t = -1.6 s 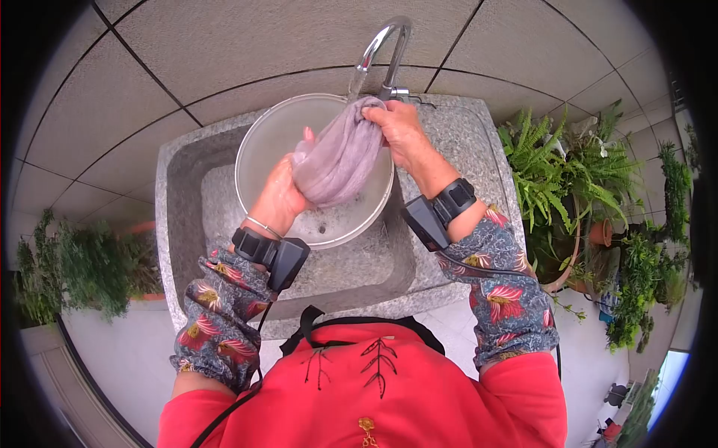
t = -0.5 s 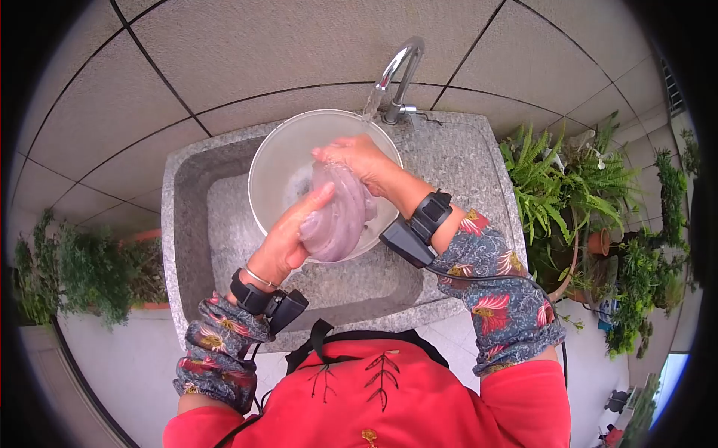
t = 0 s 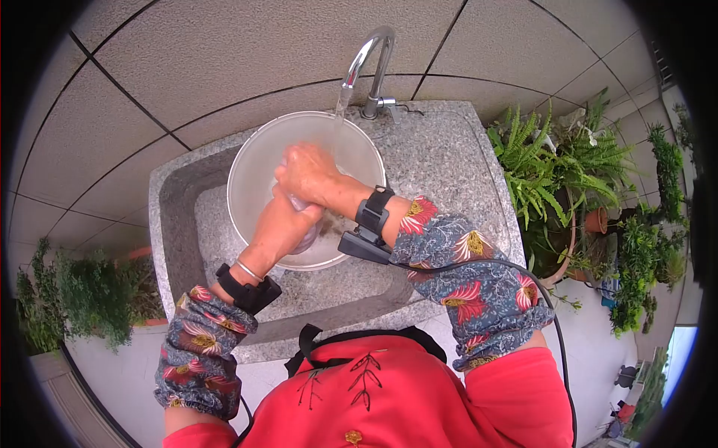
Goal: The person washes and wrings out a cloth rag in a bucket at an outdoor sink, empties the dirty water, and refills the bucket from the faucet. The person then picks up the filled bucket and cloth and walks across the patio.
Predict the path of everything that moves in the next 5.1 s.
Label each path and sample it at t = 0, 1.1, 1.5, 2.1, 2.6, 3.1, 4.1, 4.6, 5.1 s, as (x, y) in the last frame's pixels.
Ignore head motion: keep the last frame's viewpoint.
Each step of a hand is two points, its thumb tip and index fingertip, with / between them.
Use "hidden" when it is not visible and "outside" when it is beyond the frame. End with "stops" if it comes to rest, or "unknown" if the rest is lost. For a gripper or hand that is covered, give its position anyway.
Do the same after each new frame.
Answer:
mauve cloth rag: (303, 218) (182, 263) (182, 279) (177, 315) (165, 318) (162, 330) (171, 318) (171, 322) (176, 331)
white plastic bucket with orange label: (305, 190) (305, 190) (280, 200) (227, 255) (216, 253) (223, 252) (225, 240) (225, 240) (229, 246)
left hand: (316, 204)/(304, 188) (163, 263)/(172, 240) (163, 279)/(170, 257) (163, 318)/(169, 299) (149, 321)/(156, 304) (149, 335)/(154, 316) (158, 320)/(165, 303) (159, 325)/(165, 308) (163, 334)/(166, 315)
right hand: (285, 171)/(293, 166) (387, 110)/(384, 119) (332, 163)/(336, 168) (203, 211)/(217, 180) (173, 236)/(182, 208) (176, 262)/(181, 237) (179, 250)/(189, 229) (179, 291)/(185, 275) (184, 270)/(188, 246)

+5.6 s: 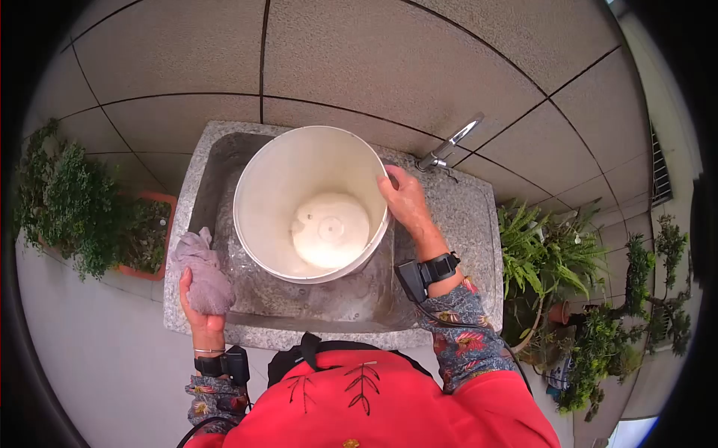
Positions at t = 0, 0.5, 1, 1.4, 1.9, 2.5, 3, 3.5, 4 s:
mauve cloth rag: (204, 274) (272, 253) (303, 245) (307, 239) (290, 251) (261, 293) (247, 277) (229, 278) (242, 262)
white plastic bucket with orange label: (314, 205) (384, 200) (376, 206) stops
left hand: (185, 269)/(196, 246) (256, 242)/(267, 231) (293, 233)/(301, 225) (300, 228)/(305, 220) (284, 241)/(296, 236) (241, 286)/(270, 274) (266, 289)/(228, 267) (196, 273)/(237, 256) (234, 270)/(203, 240)
right hand: (378, 178)/(383, 171) (439, 198)/(437, 199) (451, 165)/(452, 151) (445, 191)/(444, 177) (448, 232)/(445, 223) (283, 212)/(239, 223) (234, 270)/(228, 255) (218, 280)/(222, 263) (279, 207)/(265, 220)

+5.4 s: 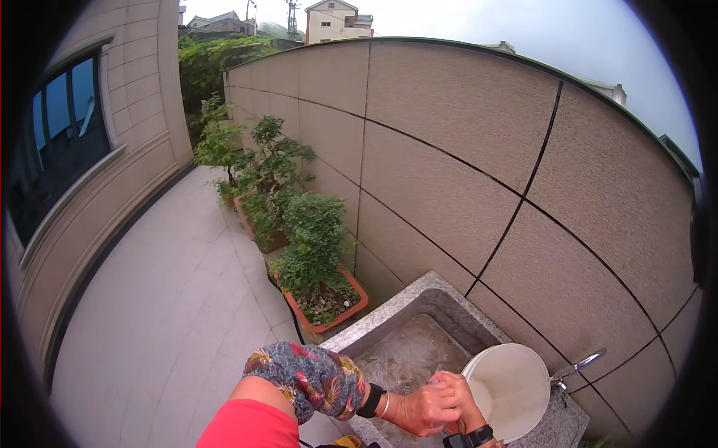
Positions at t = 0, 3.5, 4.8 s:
mauve cloth rag: (440, 401) outside hidden
left hand: (441, 425)/(455, 414) outside outside
right hand: (441, 376)/(433, 384) outside unknown

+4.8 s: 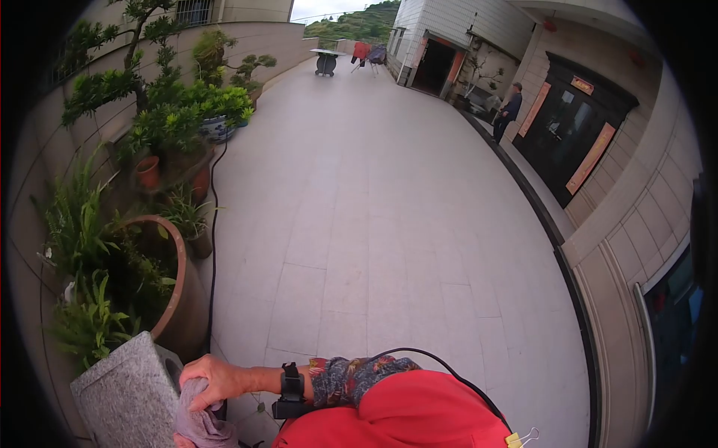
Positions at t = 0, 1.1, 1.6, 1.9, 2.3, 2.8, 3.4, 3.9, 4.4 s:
mauve cloth rag: (202, 417) (190, 418) (186, 436) (167, 418) (171, 427) (171, 428) (171, 423) (173, 408) (173, 415)
left hand: (182, 437)/(180, 424) (173, 428)/(169, 419) outside/(181, 447) outside outside unknown
right hand: (201, 409)/(188, 389) (205, 423)/(179, 396) (190, 422)/(189, 413) (157, 399)/(154, 393) (177, 418)/(181, 410) (180, 417)/(185, 410) (180, 416)/(186, 409) (185, 399)/(185, 392) (188, 406)/(189, 399)

